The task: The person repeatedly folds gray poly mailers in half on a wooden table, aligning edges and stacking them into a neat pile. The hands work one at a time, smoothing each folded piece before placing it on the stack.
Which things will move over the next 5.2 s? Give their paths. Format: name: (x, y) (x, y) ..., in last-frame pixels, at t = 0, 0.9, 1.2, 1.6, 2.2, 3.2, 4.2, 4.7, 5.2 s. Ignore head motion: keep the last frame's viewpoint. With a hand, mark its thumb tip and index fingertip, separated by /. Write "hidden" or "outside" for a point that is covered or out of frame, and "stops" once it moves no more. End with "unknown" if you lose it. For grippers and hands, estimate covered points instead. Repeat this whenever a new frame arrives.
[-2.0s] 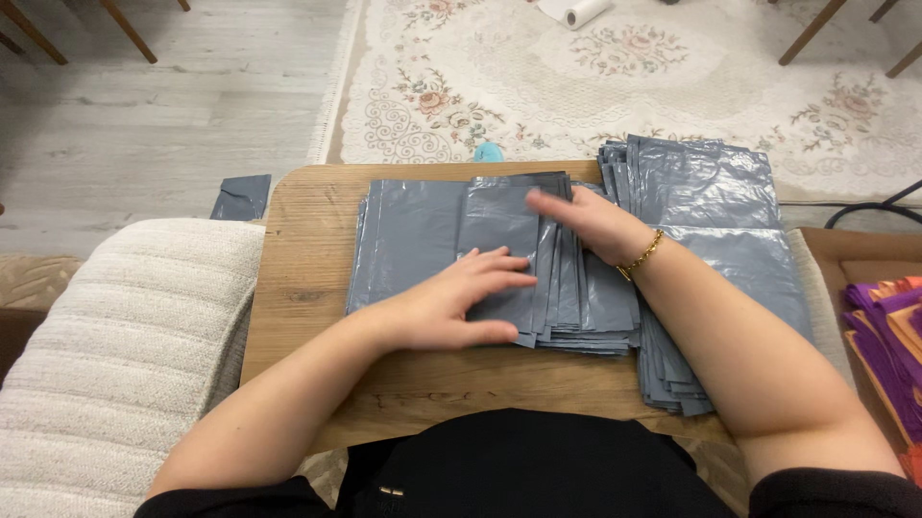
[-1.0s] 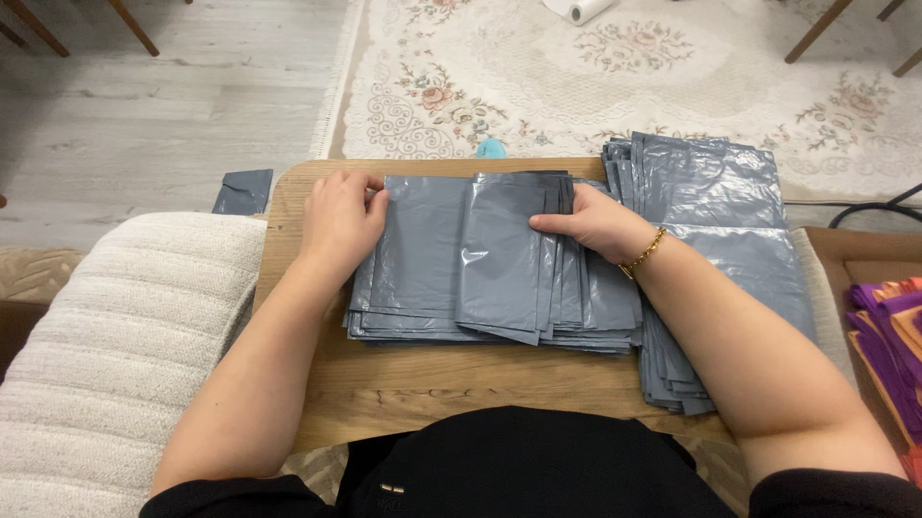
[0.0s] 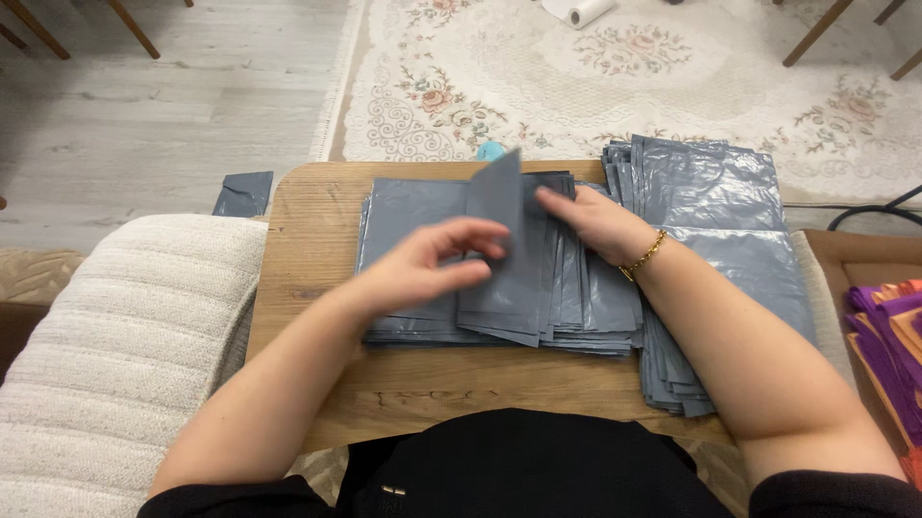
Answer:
left hand: (486, 274)/(501, 236) (379, 195)/(370, 172) (377, 194)/(371, 179) (384, 178)/(376, 173) (486, 264)/(514, 233) (396, 203)/(379, 184) (515, 320)/(535, 276) (460, 254)/(461, 225) (403, 204)/(394, 191)
right hand: (541, 194)/(529, 206) (533, 224)/(530, 215) (533, 224)/(538, 215) (534, 222)/(535, 211) (550, 175)/(526, 202) (532, 226)/(527, 216) (556, 178)/(529, 200) (546, 186)/(542, 213) (547, 185)/(539, 212)

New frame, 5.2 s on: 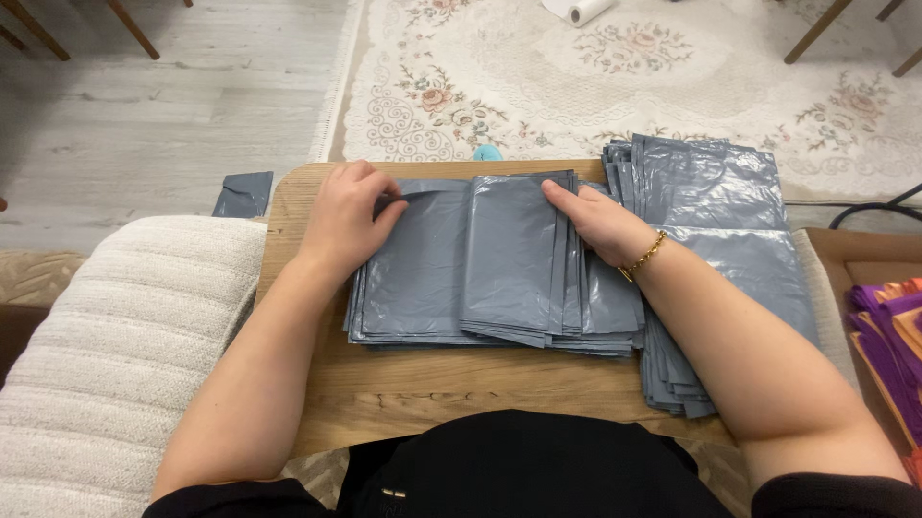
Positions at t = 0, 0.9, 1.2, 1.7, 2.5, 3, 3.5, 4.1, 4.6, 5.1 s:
bunch of gray poly mailers: (519, 258) (517, 254) (520, 256) (517, 259) (515, 258) (525, 239) (483, 213) (591, 222) (731, 274) (722, 257)
left hand: (402, 204)/(392, 191) (538, 378)/(554, 289) (510, 313)/(514, 300) (385, 191)/(379, 177) (474, 298)/(495, 241) (517, 358)/(484, 200) (445, 231)/(440, 219) (530, 178)/(536, 158) (652, 235)/(620, 166) (587, 226)/(582, 158)
right hand: (547, 184)/(539, 211) (535, 222)/(537, 208) (534, 223)/(539, 214) (535, 224)/(537, 211) (534, 205)/(525, 214) (545, 194)/(530, 198) (552, 180)/(549, 142) (659, 162)/(636, 148) (780, 274)/(803, 241) (782, 245)/(816, 219)

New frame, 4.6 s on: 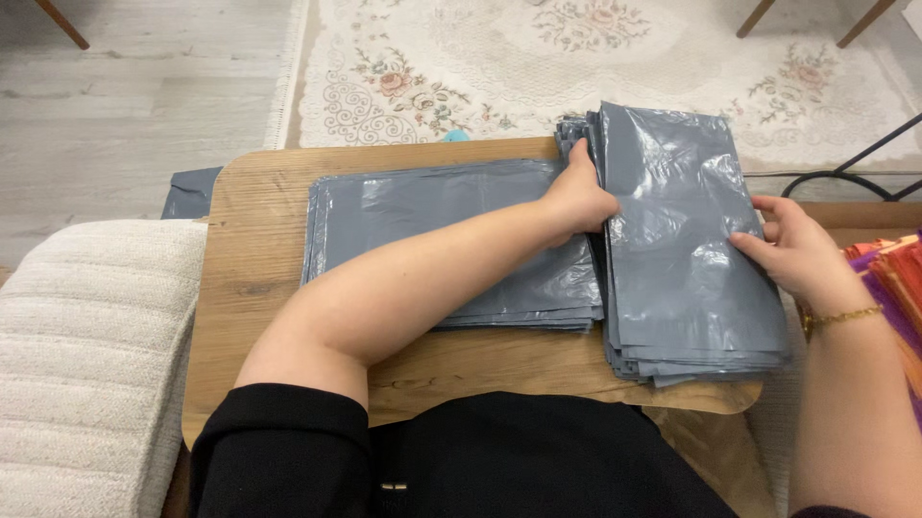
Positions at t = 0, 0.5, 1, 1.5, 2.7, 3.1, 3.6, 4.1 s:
bunch of gray poly mailers: (683, 237) (669, 215) stops
bunch of gray poly mailers: (439, 216) (439, 216) (439, 216) (439, 216) (439, 216) (451, 247) stops
left hand: (610, 207)/(577, 139) (545, 201)/(537, 131) (433, 246)/(407, 181) (425, 231)/(396, 172) (342, 184)/(339, 173) (361, 220)/(327, 193) (369, 208)/(371, 201) (411, 198)/(422, 202)
right hand: (736, 239)/(756, 206) (737, 211)/(768, 183) (658, 185)/(672, 129) (464, 186)/(452, 188) (458, 204)/(449, 206) (459, 205)/(451, 206) (455, 208)/(447, 208) (457, 226)/(449, 225)

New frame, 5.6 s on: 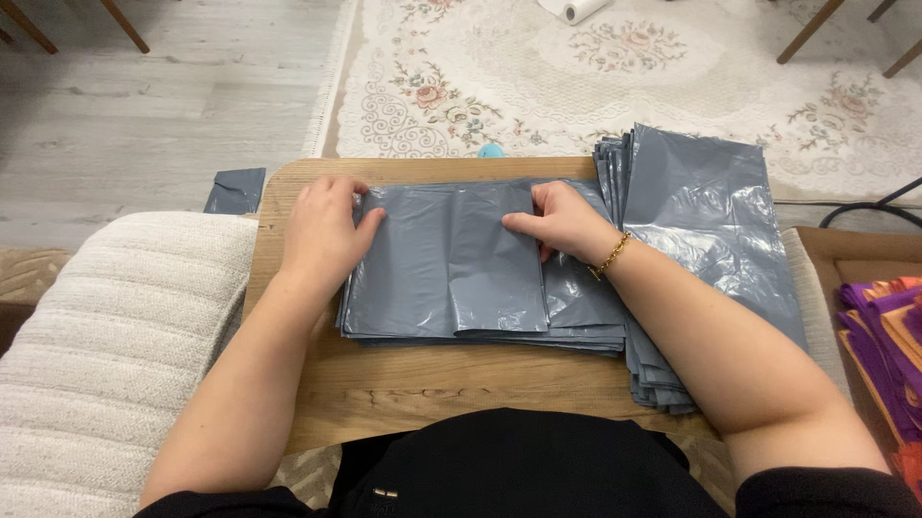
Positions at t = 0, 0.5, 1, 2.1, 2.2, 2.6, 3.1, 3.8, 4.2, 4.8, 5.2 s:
left hand: (378, 212)/(362, 189) (376, 209)/(362, 193) (376, 205)/(364, 198) (508, 323)/(516, 252) (499, 313)/(506, 272) (388, 206)/(373, 182) (380, 204)/(365, 184) (398, 222)/(375, 202) (446, 258)/(460, 212) (412, 221)/(410, 212) (385, 216)/(374, 199)
right hand: (506, 222)/(526, 229) (505, 222)/(520, 230) (505, 222)/(520, 229) (518, 203)/(508, 225) (510, 224)/(511, 233) (510, 217)/(516, 233) (510, 218)/(518, 235) (510, 218)/(515, 235) (522, 184)/(509, 223) (513, 223)/(510, 229) (511, 223)/(510, 227)

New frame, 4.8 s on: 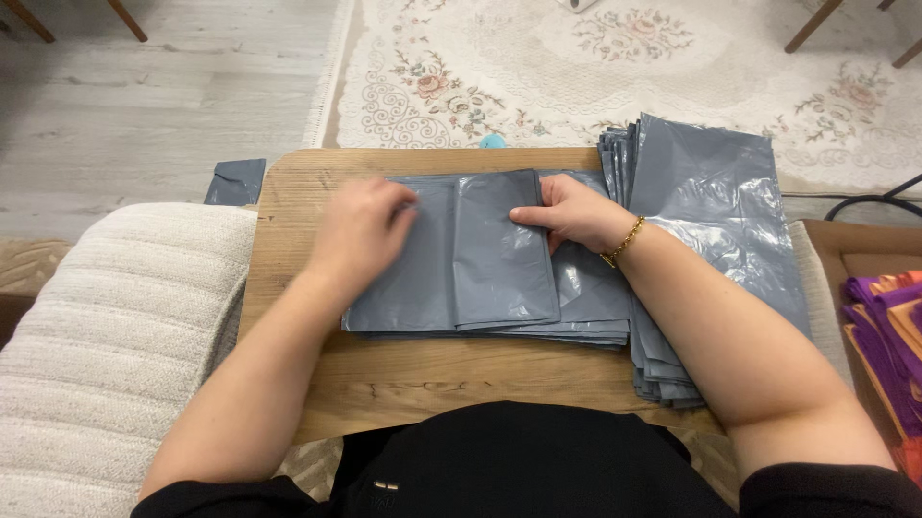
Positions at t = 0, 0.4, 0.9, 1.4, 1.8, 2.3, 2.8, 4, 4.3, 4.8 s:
left hand: (412, 211)/(410, 201) (385, 206)/(374, 188) (384, 202)/(375, 193) (381, 201)/(373, 190) (377, 193)/(365, 185) (431, 226)/(440, 193) (510, 321)/(511, 242) (383, 173)/(381, 187) (413, 256)/(384, 248) (519, 344)/(527, 265)
right hand: (515, 213)/(513, 219) (514, 213)/(512, 218) (514, 213)/(514, 219) (514, 213)/(514, 219) (514, 213)/(516, 219) (525, 172)/(515, 207) (515, 219)/(510, 212) (515, 211)/(518, 211) (515, 210)/(517, 213) (513, 219)/(503, 204)

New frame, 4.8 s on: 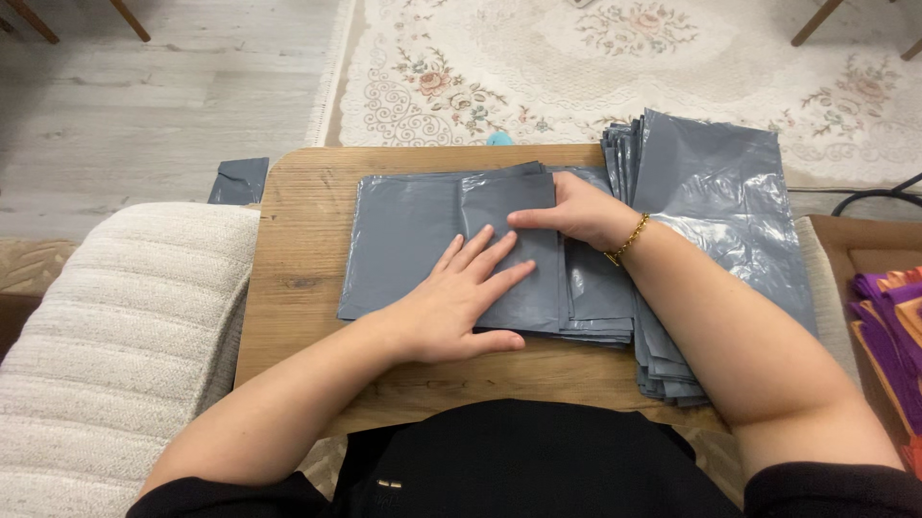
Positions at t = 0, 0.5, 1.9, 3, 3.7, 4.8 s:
left hand: (521, 345)/(528, 265) (399, 202)/(392, 180) (365, 195)/(356, 171) (364, 187)/(354, 189) (437, 239)/(444, 193) (371, 193)/(365, 171)
right hand: (514, 219)/(504, 203) (517, 216)/(516, 213) (516, 217)/(512, 212) (515, 217)/(515, 211) (522, 179)/(518, 210) (521, 193)/(523, 204)

